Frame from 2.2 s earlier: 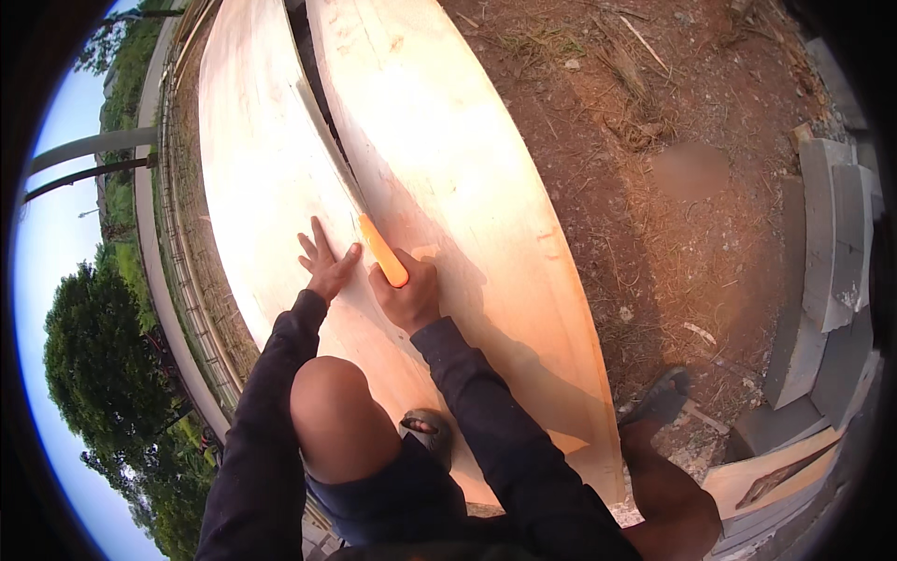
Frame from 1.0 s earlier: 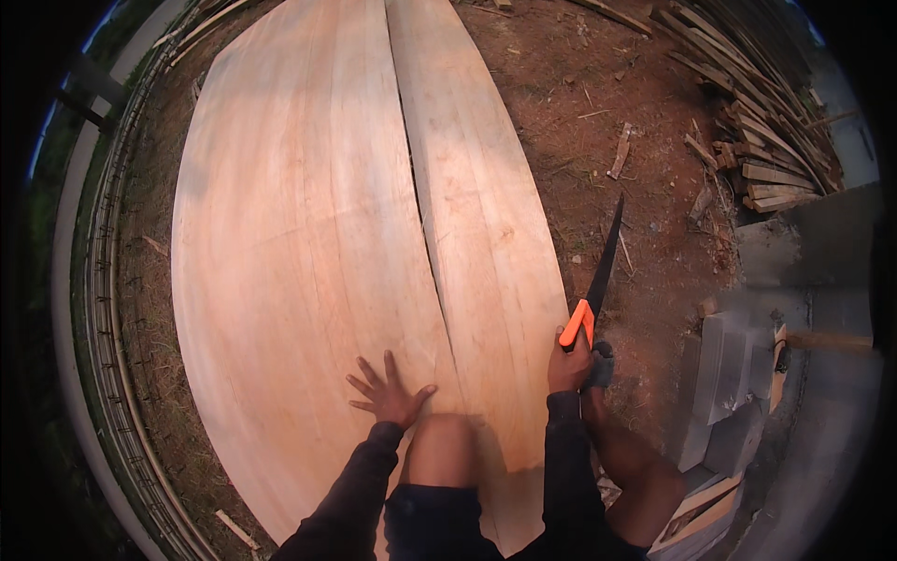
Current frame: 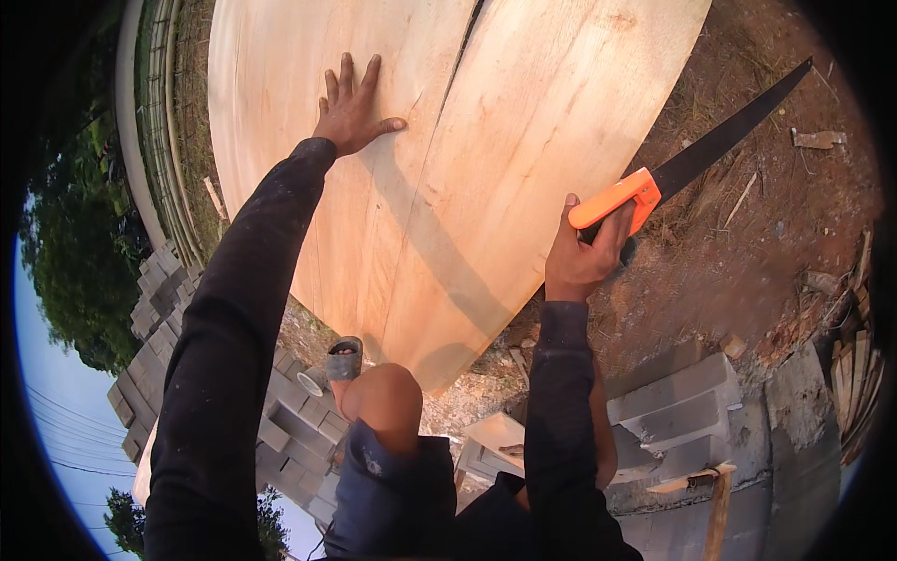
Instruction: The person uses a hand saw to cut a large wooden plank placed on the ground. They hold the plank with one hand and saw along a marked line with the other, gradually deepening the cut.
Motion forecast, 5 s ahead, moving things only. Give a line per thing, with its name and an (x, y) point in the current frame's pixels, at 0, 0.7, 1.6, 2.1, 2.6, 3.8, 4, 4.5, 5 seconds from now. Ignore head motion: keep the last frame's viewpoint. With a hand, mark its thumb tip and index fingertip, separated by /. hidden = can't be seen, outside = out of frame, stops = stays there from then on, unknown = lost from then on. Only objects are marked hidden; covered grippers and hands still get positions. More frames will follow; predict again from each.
hand saw with orange handle: (680, 168) (648, 122) (645, 135) (653, 130) (656, 116) (685, 62) (674, 63) (685, 66) (655, 150)
large pale plywood sheet: (428, 63) (399, 126) (386, 102) (393, 116) (394, 149) (425, 97) outside stops
left hand: (408, 126)/(377, 57) (350, 253)/(325, 237) (349, 338)/(364, 328) (352, 336)/(366, 327) (373, 329)/(387, 319) (394, 259)/(366, 243) (444, 160)/(427, 112) (455, 158)/(449, 105) (476, 7)/outside
right hand: (574, 201)/(616, 184) (557, 180)/(597, 158) (576, 170)/(618, 174) (580, 162)/(624, 169) (599, 140)/(647, 149) (614, 93)/(652, 94) (594, 98)/(631, 88) (593, 108)/(634, 92) (580, 214)/(593, 213)

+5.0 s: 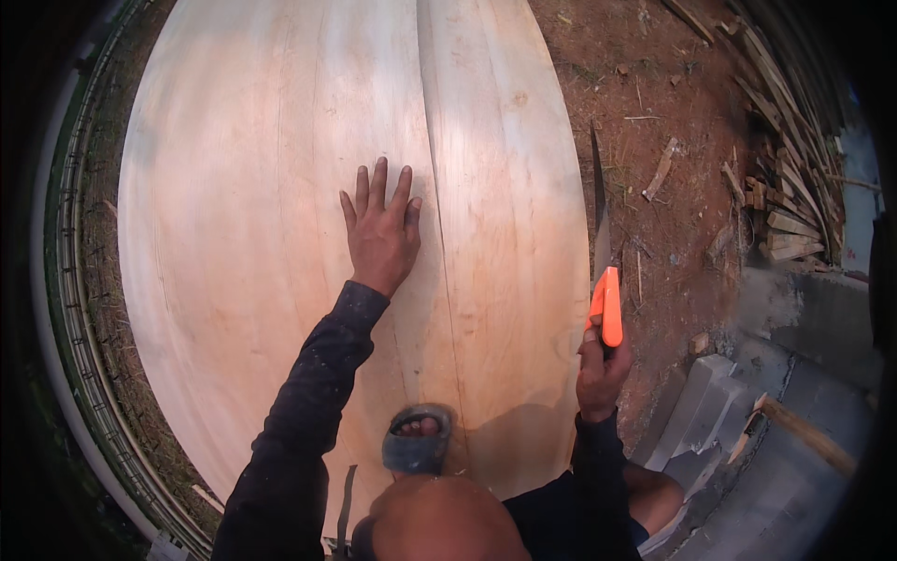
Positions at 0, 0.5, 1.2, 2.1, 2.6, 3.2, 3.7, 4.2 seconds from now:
hand saw with orange handle: (604, 252) (496, 381) (479, 411) (453, 230) (464, 359) (463, 362) (467, 396) (456, 312)
left hand: (415, 206)/(409, 173) (420, 162)/(412, 136) (423, 161)/(413, 135) (429, 157)/(419, 130) (420, 159)/(409, 132) (419, 158)/(408, 132) unknown
right hand: (583, 334)/(590, 327) (503, 485)/(524, 459) (494, 501)/(510, 464) (458, 301)/(466, 268) (472, 434)/(480, 391) (471, 436)/(479, 398) (483, 473)/(489, 445) (460, 385)/(466, 359)

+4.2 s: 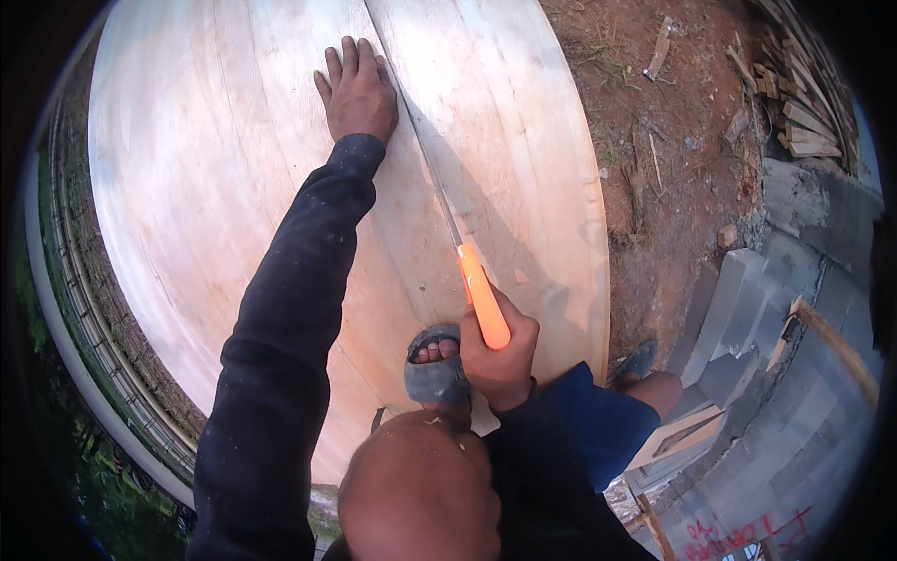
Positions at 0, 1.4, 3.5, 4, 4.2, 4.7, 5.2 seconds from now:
hand saw with orange handle: (451, 224) (491, 332) (443, 150) (438, 171) (451, 233) (437, 159) (440, 192)
right hand: (471, 309)/(473, 277) (510, 413)/(514, 388) (454, 254)/(455, 256) (458, 249)/(458, 252) (467, 315)/(463, 307) (450, 235)/(452, 241) (459, 270)/(458, 257)

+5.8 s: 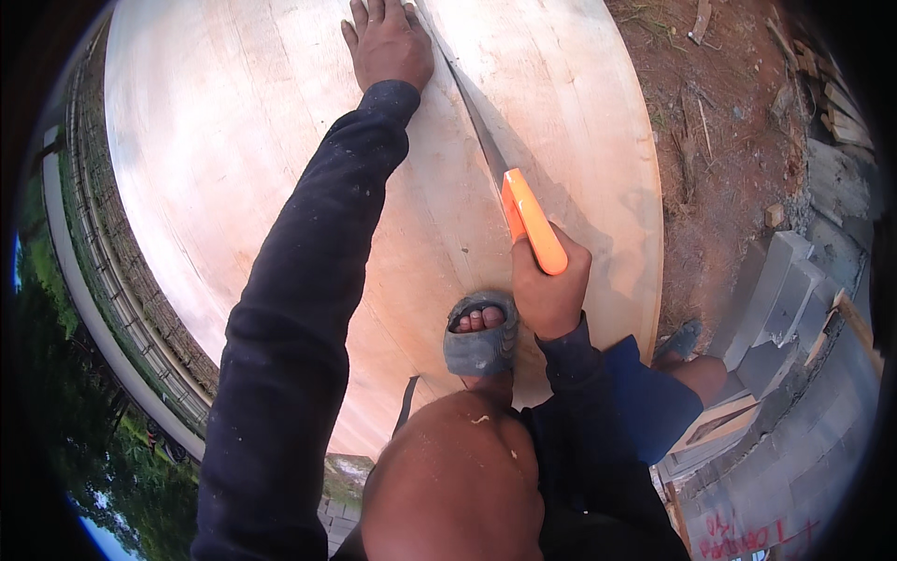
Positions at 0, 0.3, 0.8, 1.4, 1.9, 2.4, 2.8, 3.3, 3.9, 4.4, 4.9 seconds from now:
hand saw with orange handle: (496, 161) (530, 285) (502, 203) (509, 227) (484, 134) (481, 128) (542, 319) (544, 345) (546, 340) (534, 306) (508, 220)
right hand: (522, 244)/(523, 209) (549, 379)/(553, 362) (520, 295)/(517, 275) (524, 311)/(531, 277) (510, 226)/(509, 212) (500, 211)/(502, 189) (557, 413)/(563, 387) (558, 429)/(565, 407) (560, 428)/(566, 407) (551, 395)/(555, 371) (522, 305)/(525, 271)

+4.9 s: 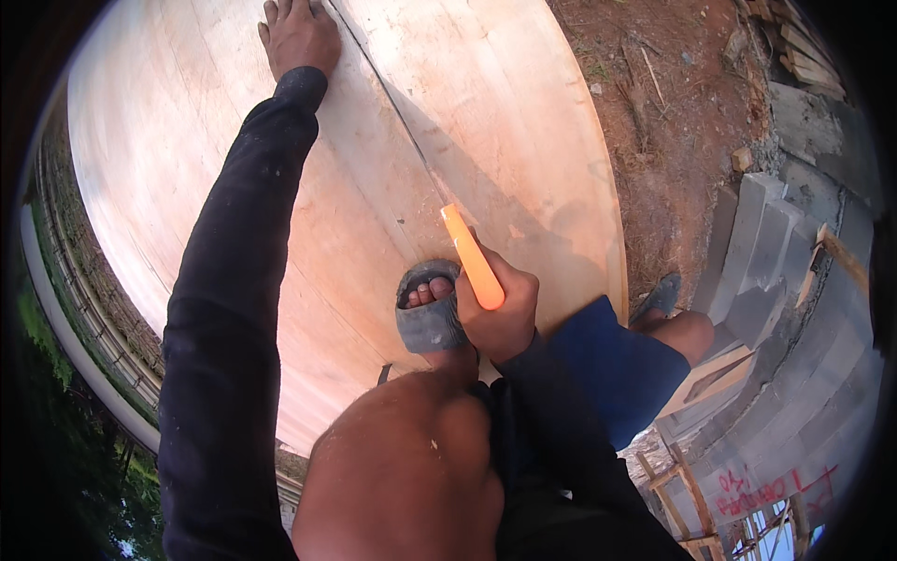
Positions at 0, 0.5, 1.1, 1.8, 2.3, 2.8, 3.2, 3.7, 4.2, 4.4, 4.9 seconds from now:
hand saw with orange handle: (436, 184) (417, 140) (417, 145) (478, 268) (460, 229) (412, 147) (468, 254) (489, 313) (501, 333) (445, 192) (474, 266)
right hand: (463, 270)/(462, 233) (447, 242)/(446, 211) (449, 234)/(446, 210) (509, 348)/(508, 327) (486, 304)/(488, 279) (442, 231)/(443, 204) (491, 343)/(501, 299) (520, 407)/(526, 377) (532, 427)/(539, 403) (470, 273)/(466, 253) (502, 345)/(503, 326)

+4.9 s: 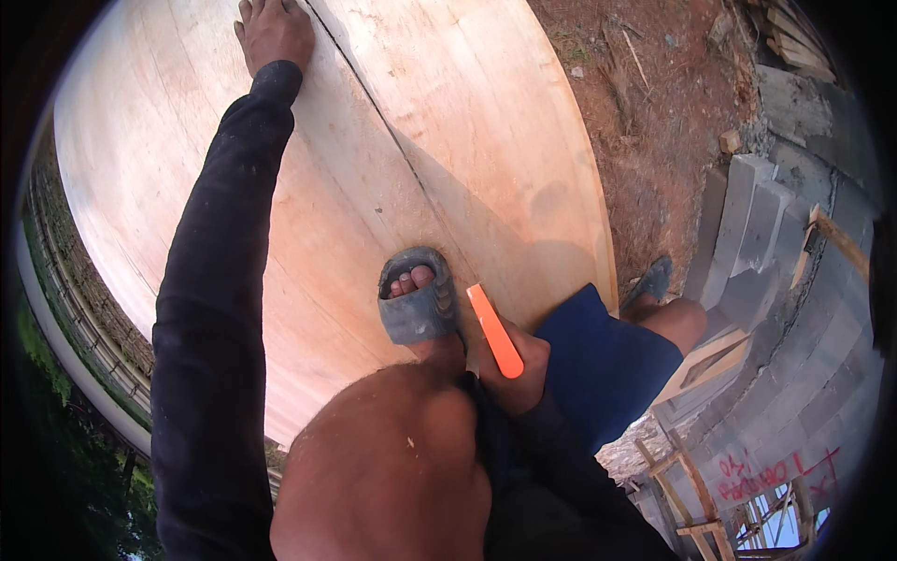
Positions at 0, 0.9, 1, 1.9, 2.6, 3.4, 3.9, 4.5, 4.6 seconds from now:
hand saw with orange handle: (454, 252) (468, 271) (491, 316) (414, 182) (466, 287) (427, 195) (428, 196) (436, 199) (435, 198)
left hand: (283, 1)/outside outside outside outside outside (370, 157)/(331, 131) (372, 150)/(317, 130) (368, 139)/(312, 116) (372, 144)/(317, 122)
right hand: (487, 333)/(487, 313) (496, 354)/(495, 330) (521, 401)/(526, 373) (430, 268)/(435, 225) (492, 371)/(497, 341) (450, 263)/(457, 224) (460, 249)/(455, 228) (468, 250)/(463, 243) (463, 256)/(456, 236)

